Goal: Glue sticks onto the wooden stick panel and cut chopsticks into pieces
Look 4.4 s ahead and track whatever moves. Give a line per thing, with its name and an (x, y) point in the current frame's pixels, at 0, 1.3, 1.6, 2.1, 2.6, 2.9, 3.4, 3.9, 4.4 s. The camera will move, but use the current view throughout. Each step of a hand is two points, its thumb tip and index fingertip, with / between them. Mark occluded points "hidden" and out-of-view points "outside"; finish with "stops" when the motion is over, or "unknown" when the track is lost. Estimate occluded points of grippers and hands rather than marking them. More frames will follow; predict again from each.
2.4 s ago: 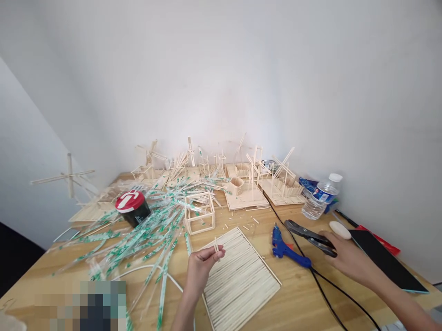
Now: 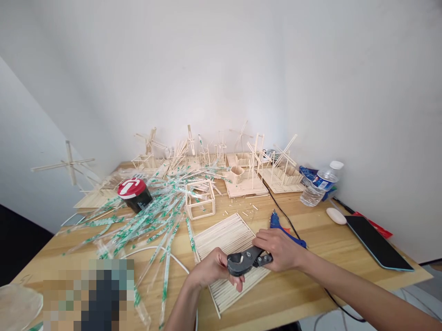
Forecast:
black cutting pliers: (249, 259) (254, 242) (254, 238) (278, 201) (287, 209) stops
bunch of short cut sticks: hidden (237, 262) (235, 251) (227, 241) (222, 238) (226, 229) (217, 226) (208, 224) (187, 214)
wooden chopstick: hidden hidden hidden hidden hidden hidden hidden (217, 181) (212, 229)
wooden chopstick: hidden hidden hidden hidden hidden hidden hidden (217, 181) (212, 229)
clear and green chopstick wrapper: hidden hidden hidden hidden hidden hidden hidden (216, 183) (210, 231)
left hand: (245, 282)/(243, 286) (243, 255)/(243, 258) (243, 253)/(243, 256) (234, 240)/(232, 238) (231, 234)/(226, 233) (236, 230)/(231, 230) (223, 222)/(221, 221) (212, 220)/(214, 217) (196, 217)/(200, 212)
right hand: (259, 257)/(258, 253) (262, 246)/(265, 241) (261, 237)/(257, 223) (277, 209)/(290, 209) (283, 211)/(287, 207) (283, 235)/(282, 218) (238, 203)/(239, 208) (218, 188)/(221, 185) (225, 238)/(227, 243)

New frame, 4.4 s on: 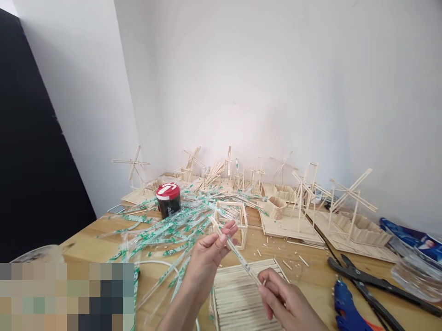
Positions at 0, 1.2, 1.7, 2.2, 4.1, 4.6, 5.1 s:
bunch of short cut sticks: (216, 227) (288, 319) (214, 243) (266, 272) (221, 239) (222, 239) (248, 260)
wooden chopstick: (243, 262) (298, 275) (308, 255) (274, 289) (240, 260) (240, 258) (257, 274)
wooden chopstick: (243, 262) (300, 276) (309, 258) (276, 291) (241, 260) (241, 258) (258, 274)
clear and green chopstick wrapper: (242, 260) (297, 289) (207, 231) (209, 249) hidden hidden hidden
left hand: (226, 234)/(231, 231) outside (221, 245)/(219, 250) (276, 276)/(278, 290) (229, 235)/(225, 231) (230, 237)/(227, 233) (256, 255)/(255, 252)
right hand: (258, 285)/(260, 298) (305, 235)/(298, 246) (328, 228)/(320, 235) (278, 262)/(274, 279) (259, 279)/(248, 296) unknown

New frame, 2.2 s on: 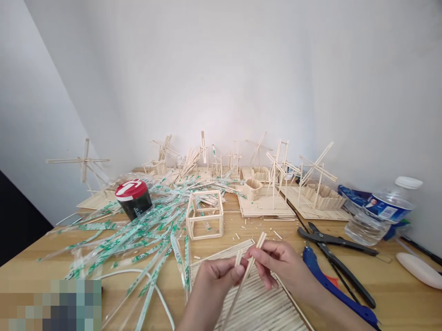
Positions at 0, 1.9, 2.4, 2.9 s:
bunch of short cut sticks: (238, 260) (189, 236) (190, 236) (218, 253)
wooden chopstick: (245, 276) (211, 253) (210, 252) (227, 266)
wooden chopstick: (247, 277) (213, 253) (212, 252) (229, 266)
left hand: (247, 263)/(251, 274) (196, 232)/(194, 225) (198, 232)/(197, 228) (225, 247)/(227, 242)
right hand: (248, 248)/(247, 263) (231, 269)/(224, 284) unknown

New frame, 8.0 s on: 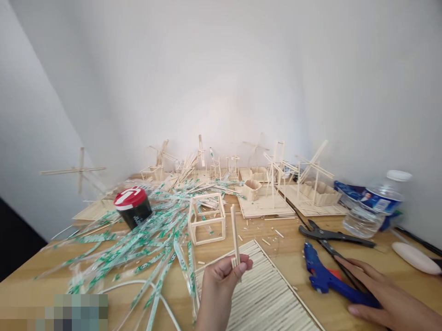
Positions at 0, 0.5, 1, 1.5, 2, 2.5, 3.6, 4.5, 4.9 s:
black cutting pliers: (323, 237) (323, 237) (313, 220) (267, 264) (269, 284) (266, 283) (261, 277) (253, 259) (250, 258)
bunch of short cut sticks: (235, 267) (236, 268) (235, 267) (234, 267) hidden hidden hidden (234, 286) (225, 292)
wooden chopstick: (235, 241) (233, 239) (238, 240) (246, 245) (280, 270) (275, 261) (264, 257) (240, 234) (234, 233)
wooden chopstick: (237, 241) (234, 240) (240, 240) (247, 245) (283, 274) (278, 264) (267, 258) (244, 233) (239, 231)
left hand: (248, 262)/(247, 259) (250, 262)/(246, 258) (246, 263)/(248, 262) (249, 267)/(255, 263) (260, 290)/(267, 312) (257, 287)/(253, 291) (260, 299)/(247, 289) (249, 282)/(238, 269) (245, 279)/(238, 266)

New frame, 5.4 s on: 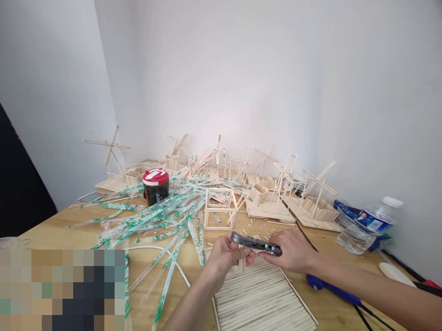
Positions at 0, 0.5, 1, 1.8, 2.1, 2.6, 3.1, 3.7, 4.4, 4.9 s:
black cutting pliers: (256, 245) (289, 218) (302, 226) (302, 229) (302, 229) (302, 229) (302, 229) (302, 229) (296, 225) (298, 229)
bunch of short cut sticks: (242, 263) (237, 242) (215, 224) (229, 233) (222, 225) (218, 229) stops
wooden chopstick: (235, 207) (235, 207) (235, 207) (242, 227) (251, 222) (232, 222) (223, 222) stops
left hand: (257, 245)/(250, 247) (249, 234)/(244, 229) (223, 217)/(219, 215) (241, 232)/(238, 230) (233, 226)/(231, 223) (226, 226)/(225, 227) (225, 226)/(223, 225) (228, 232)/(225, 226) (225, 228)/(224, 228) (225, 229)/(224, 231)
right hand: (261, 248)/(274, 253) (290, 222)/(300, 234) (299, 230)/(314, 224) (237, 240)/(237, 245) (247, 226)/(244, 227) (224, 228)/(226, 233) (216, 229)/(220, 237) (213, 234)/(219, 239) (286, 224)/(289, 222) (312, 248)/(303, 229)

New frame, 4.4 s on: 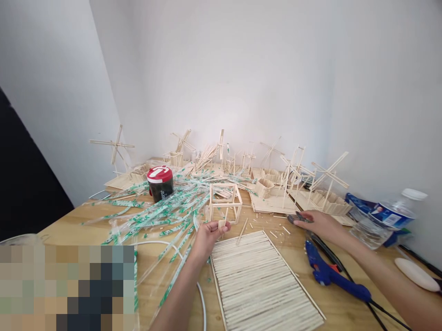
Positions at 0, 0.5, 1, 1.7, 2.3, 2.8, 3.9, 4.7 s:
black cutting pliers: (304, 221) (306, 224) (308, 221) (239, 223) (234, 223) (233, 223) (298, 230) (298, 230)
bunch of short cut sticks: (222, 225) (221, 225) (221, 226) (221, 231) (221, 233) (220, 236) (222, 227) (221, 226)
wooden chopstick: (242, 232) (242, 232) (242, 232) (242, 232) (242, 232) (242, 232) (242, 232) (232, 222)
right hand: (293, 220)/(296, 217) (321, 244)/(311, 224) (324, 233)/(316, 221) (257, 228)/(246, 216) (245, 225)/(239, 217) (245, 226)/(243, 221) unknown

